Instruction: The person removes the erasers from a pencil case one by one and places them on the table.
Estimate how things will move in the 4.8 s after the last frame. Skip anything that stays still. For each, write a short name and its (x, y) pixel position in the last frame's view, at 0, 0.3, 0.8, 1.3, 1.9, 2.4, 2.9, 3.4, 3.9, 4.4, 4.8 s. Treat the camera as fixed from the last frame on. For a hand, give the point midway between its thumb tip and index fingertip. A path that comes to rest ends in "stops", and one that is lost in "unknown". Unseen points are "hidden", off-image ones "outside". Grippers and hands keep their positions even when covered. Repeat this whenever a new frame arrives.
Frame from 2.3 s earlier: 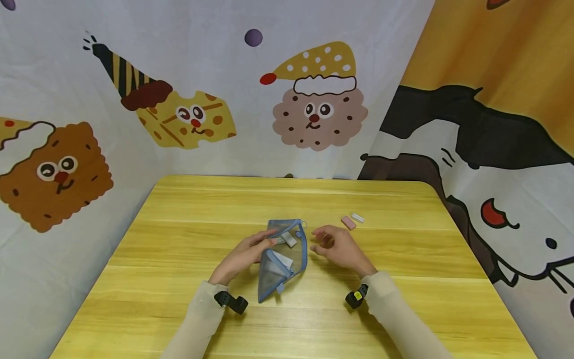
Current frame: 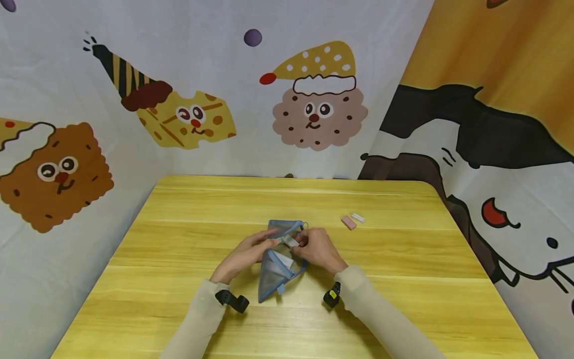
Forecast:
gray-white eraser: (291, 241) (292, 243) (296, 241) (304, 238) (323, 230) (336, 224) (349, 221) (360, 217) (369, 217) (372, 219) (373, 219)
right hand: (295, 248) (296, 249) (301, 247) (309, 244) (328, 235) (341, 229) (355, 225) (366, 222) (375, 222) stops

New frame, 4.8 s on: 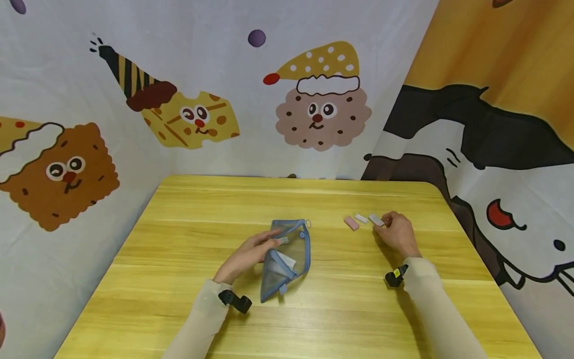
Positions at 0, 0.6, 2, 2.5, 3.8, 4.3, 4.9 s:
right hand: (382, 224) (378, 222) (346, 230) (334, 236) (303, 254) (298, 262) (296, 262)

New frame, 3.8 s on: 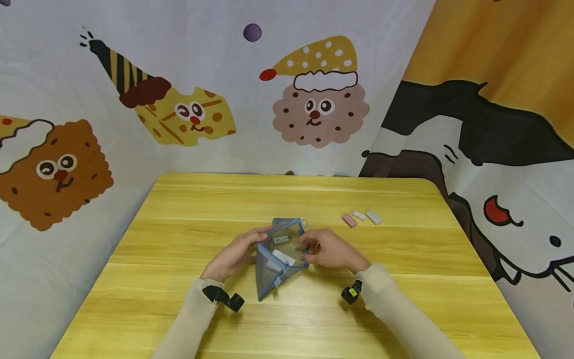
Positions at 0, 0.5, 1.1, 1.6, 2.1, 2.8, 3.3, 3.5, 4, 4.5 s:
long white eraser: (283, 257) (284, 257) (285, 255) (285, 254) (286, 254) (291, 253) (302, 247) (304, 246) (307, 246) (320, 241)
right hand: (301, 253) (295, 260) (294, 260) (293, 259) (295, 258) (301, 255) (314, 250) (317, 249) (321, 249) (333, 244)

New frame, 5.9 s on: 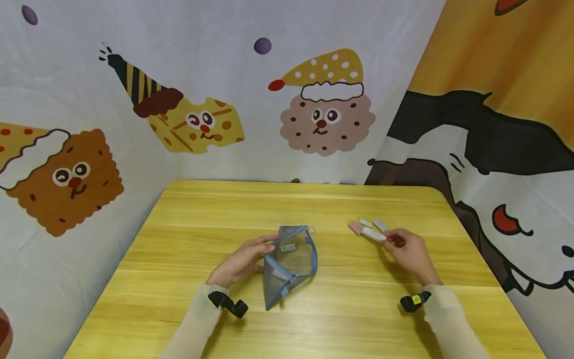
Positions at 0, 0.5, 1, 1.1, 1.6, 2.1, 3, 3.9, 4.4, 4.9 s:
right hand: (386, 240) (392, 247) (389, 242) (388, 241) (377, 234) (358, 238) (321, 250) (307, 252) (303, 251) (301, 251)

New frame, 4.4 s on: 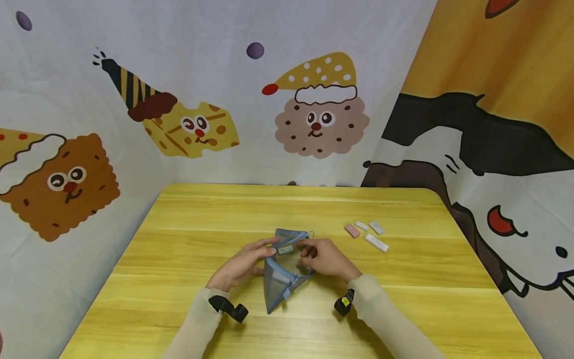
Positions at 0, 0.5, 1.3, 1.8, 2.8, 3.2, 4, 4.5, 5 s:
pale green eraser: (285, 249) (285, 249) (285, 251) (294, 256) (295, 259) (300, 255) (332, 239) (354, 233) (375, 234)
right hand: (298, 254) (296, 253) (293, 253) (302, 260) (301, 262) (307, 258) (339, 243) (362, 237) (384, 237)

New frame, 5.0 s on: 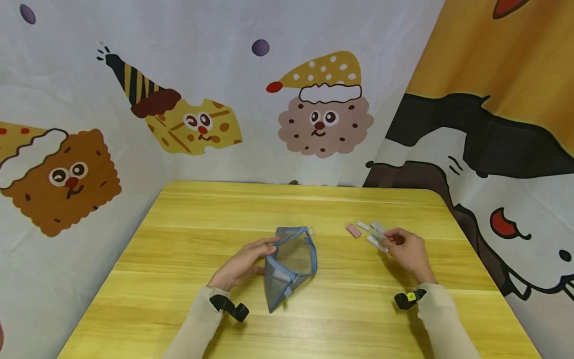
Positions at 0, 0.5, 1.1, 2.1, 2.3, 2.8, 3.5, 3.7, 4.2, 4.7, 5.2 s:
pale green eraser: (378, 234) (390, 237) (391, 240) hidden hidden (392, 240) stops
right hand: (386, 238) (397, 242) (397, 245) (369, 242) (359, 245) (329, 252) (306, 261) (301, 267) (300, 272) stops

